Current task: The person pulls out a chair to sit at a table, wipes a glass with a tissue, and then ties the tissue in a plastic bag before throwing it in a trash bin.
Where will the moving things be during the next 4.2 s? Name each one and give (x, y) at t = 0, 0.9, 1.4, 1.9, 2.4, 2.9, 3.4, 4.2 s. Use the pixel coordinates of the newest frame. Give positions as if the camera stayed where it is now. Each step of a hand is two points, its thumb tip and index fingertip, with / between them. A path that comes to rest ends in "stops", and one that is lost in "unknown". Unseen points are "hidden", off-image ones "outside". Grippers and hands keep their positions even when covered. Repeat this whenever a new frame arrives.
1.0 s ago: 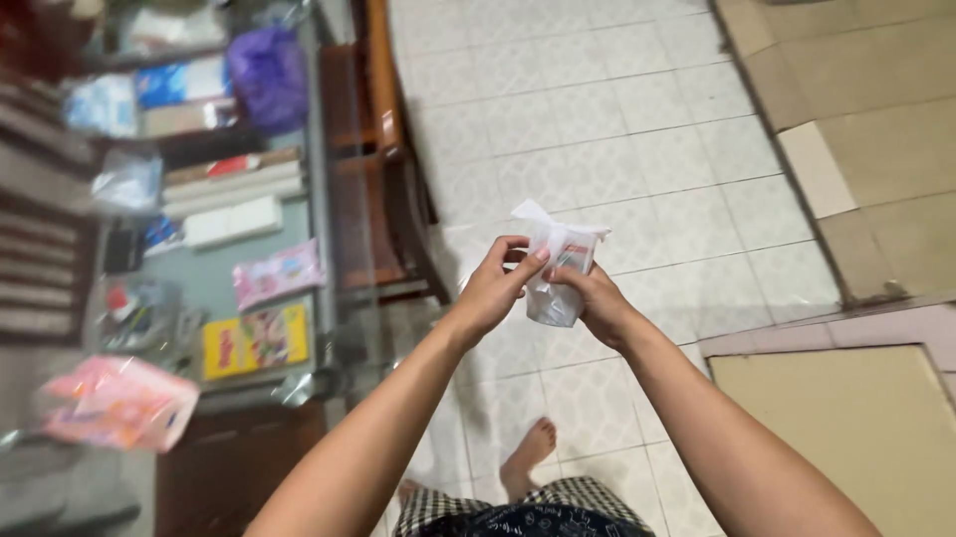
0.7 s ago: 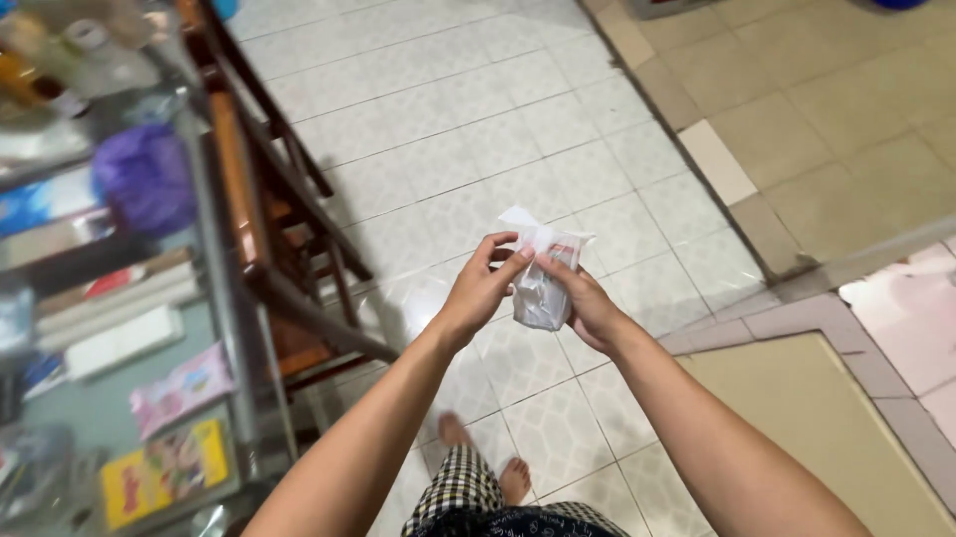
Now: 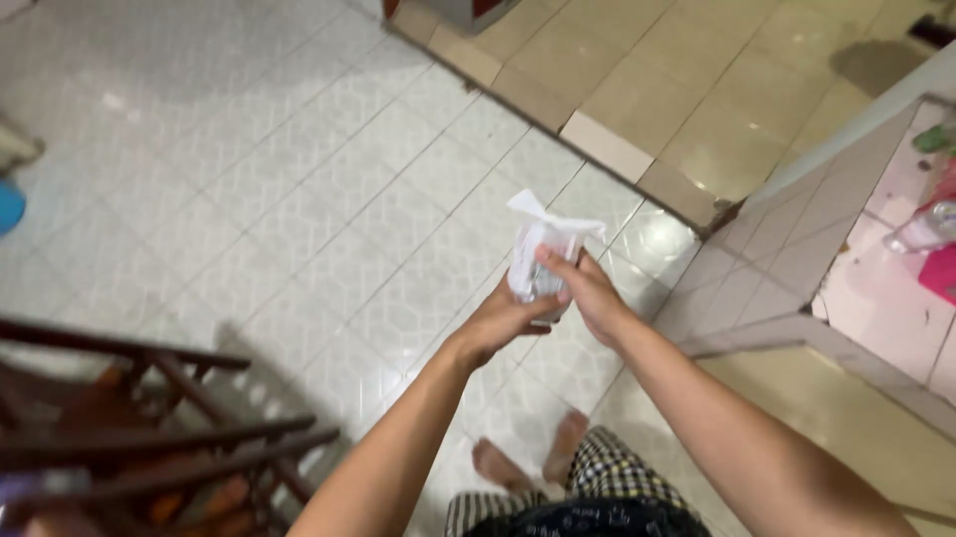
small white plastic bag: (544, 264) (585, 47) outside outside outside outside outside outside
left hand: (565, 291)/(545, 261) (584, 73)/(577, 52) outside outside outside outside outside outside
right hand: (544, 250)/(534, 244) (610, 23)/(611, 27) outside outside outside outside outside outside

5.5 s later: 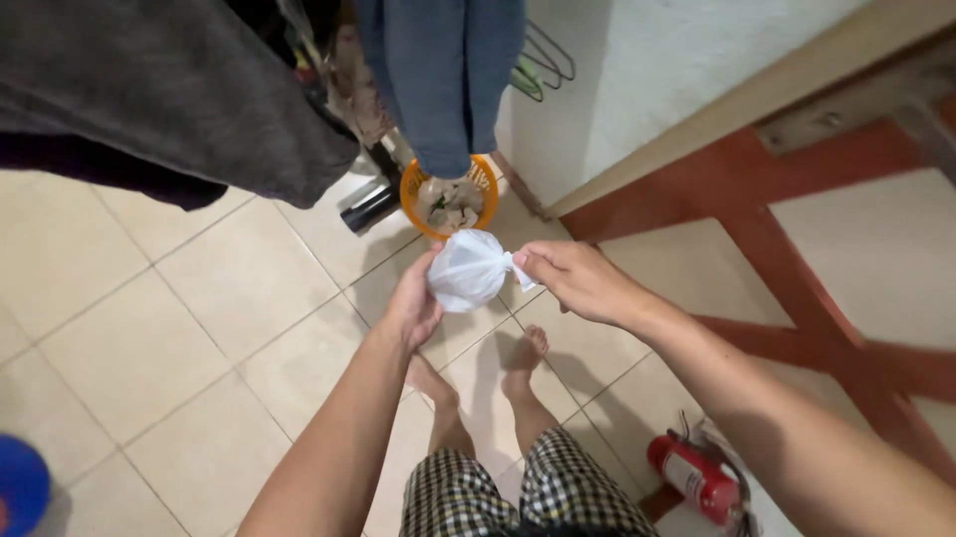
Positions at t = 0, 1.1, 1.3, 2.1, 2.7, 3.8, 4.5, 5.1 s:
small white plastic bag: (471, 270) (448, 223) (453, 213) (476, 198) (453, 200) (465, 197) (459, 207) (459, 207)
left hand: (435, 246)/(462, 244) (414, 211)/(448, 204) (416, 221)/(431, 200) (434, 241)/(435, 239) (424, 238)/(423, 233) (434, 227)/(431, 222) (435, 230)/(429, 212) (424, 288)/(422, 246)
right hand: (520, 259)/(520, 280) (488, 205)/(493, 225) (491, 181)/(497, 195) (486, 194)/(490, 194) (460, 192)/(470, 194) (486, 173)/(496, 175) (495, 209)/(493, 171) (512, 281)/(526, 233)

